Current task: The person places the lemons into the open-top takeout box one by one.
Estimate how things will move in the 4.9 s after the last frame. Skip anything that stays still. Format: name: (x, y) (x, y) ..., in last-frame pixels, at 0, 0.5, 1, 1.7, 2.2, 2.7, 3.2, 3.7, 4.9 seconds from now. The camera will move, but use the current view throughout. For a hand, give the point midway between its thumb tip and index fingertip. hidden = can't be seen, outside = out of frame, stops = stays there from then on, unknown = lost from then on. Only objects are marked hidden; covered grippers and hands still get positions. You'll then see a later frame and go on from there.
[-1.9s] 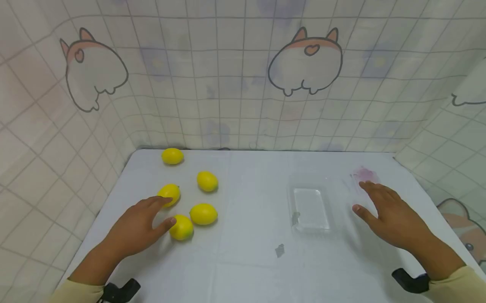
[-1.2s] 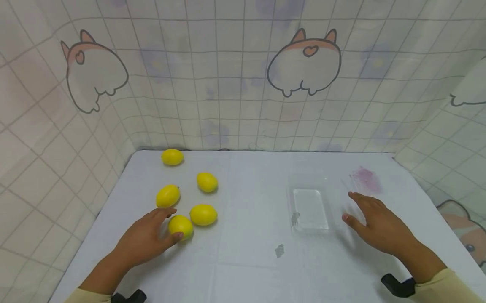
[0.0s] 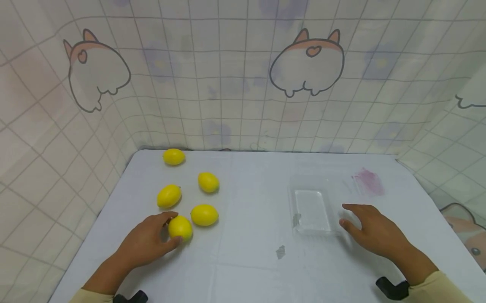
yellow lemon: (181, 228) (178, 223) (187, 210) (210, 208) (219, 208) (227, 209) (236, 209) (240, 210) (259, 211)
left hand: (182, 224) (180, 219) (187, 207) (209, 205) (219, 205) (227, 205) (235, 206) (240, 206) (257, 208)

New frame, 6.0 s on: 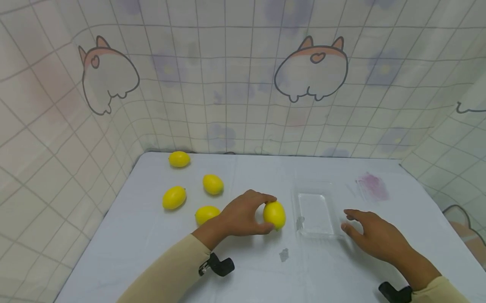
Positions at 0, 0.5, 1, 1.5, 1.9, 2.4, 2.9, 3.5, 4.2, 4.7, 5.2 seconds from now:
yellow lemon: (274, 215) (281, 214) (286, 214) (291, 215) (294, 214) (299, 213) (303, 213) (320, 196) stops
left hand: (273, 211) (279, 211) (283, 211) (288, 211) (292, 210) (296, 209) (300, 208) (289, 208) (259, 205) (247, 204) (235, 204)

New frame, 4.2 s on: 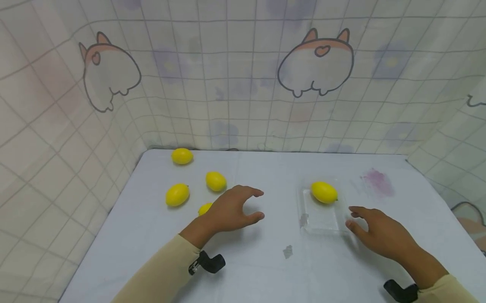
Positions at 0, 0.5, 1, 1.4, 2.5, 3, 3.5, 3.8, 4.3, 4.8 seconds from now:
yellow lemon: (206, 210) (206, 210) (206, 210) (206, 210) (206, 210) (215, 214) (220, 214) (227, 212) (238, 210) (245, 208)
left hand: (261, 203) (250, 201) (238, 201) (229, 202) (213, 210) (214, 210) (218, 210) (225, 209) (235, 206) (243, 204)

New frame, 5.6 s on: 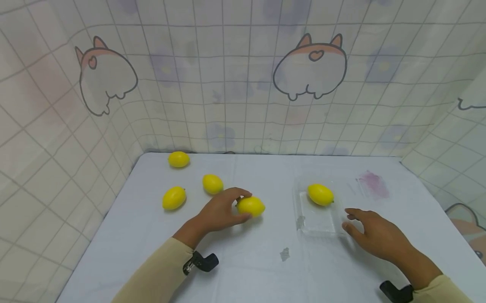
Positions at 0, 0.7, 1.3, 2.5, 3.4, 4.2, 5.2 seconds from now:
yellow lemon: (251, 207) (260, 204) (268, 203) (282, 202) (295, 201) (303, 201) (319, 220)
left hand: (250, 204) (259, 202) (266, 201) (280, 199) (292, 198) (300, 199) (300, 199)

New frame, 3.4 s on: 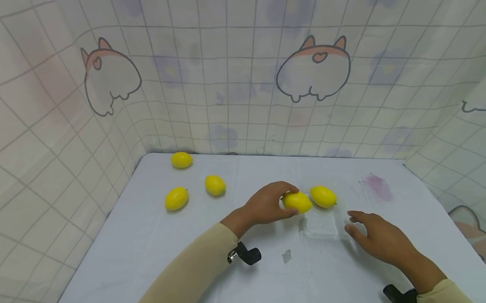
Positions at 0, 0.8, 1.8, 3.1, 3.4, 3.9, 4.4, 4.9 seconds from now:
yellow lemon: (298, 203) (306, 203) (322, 222) stops
left hand: (295, 200) (303, 200) (303, 201) (260, 196) (252, 194) (237, 192) (222, 192) (208, 191)

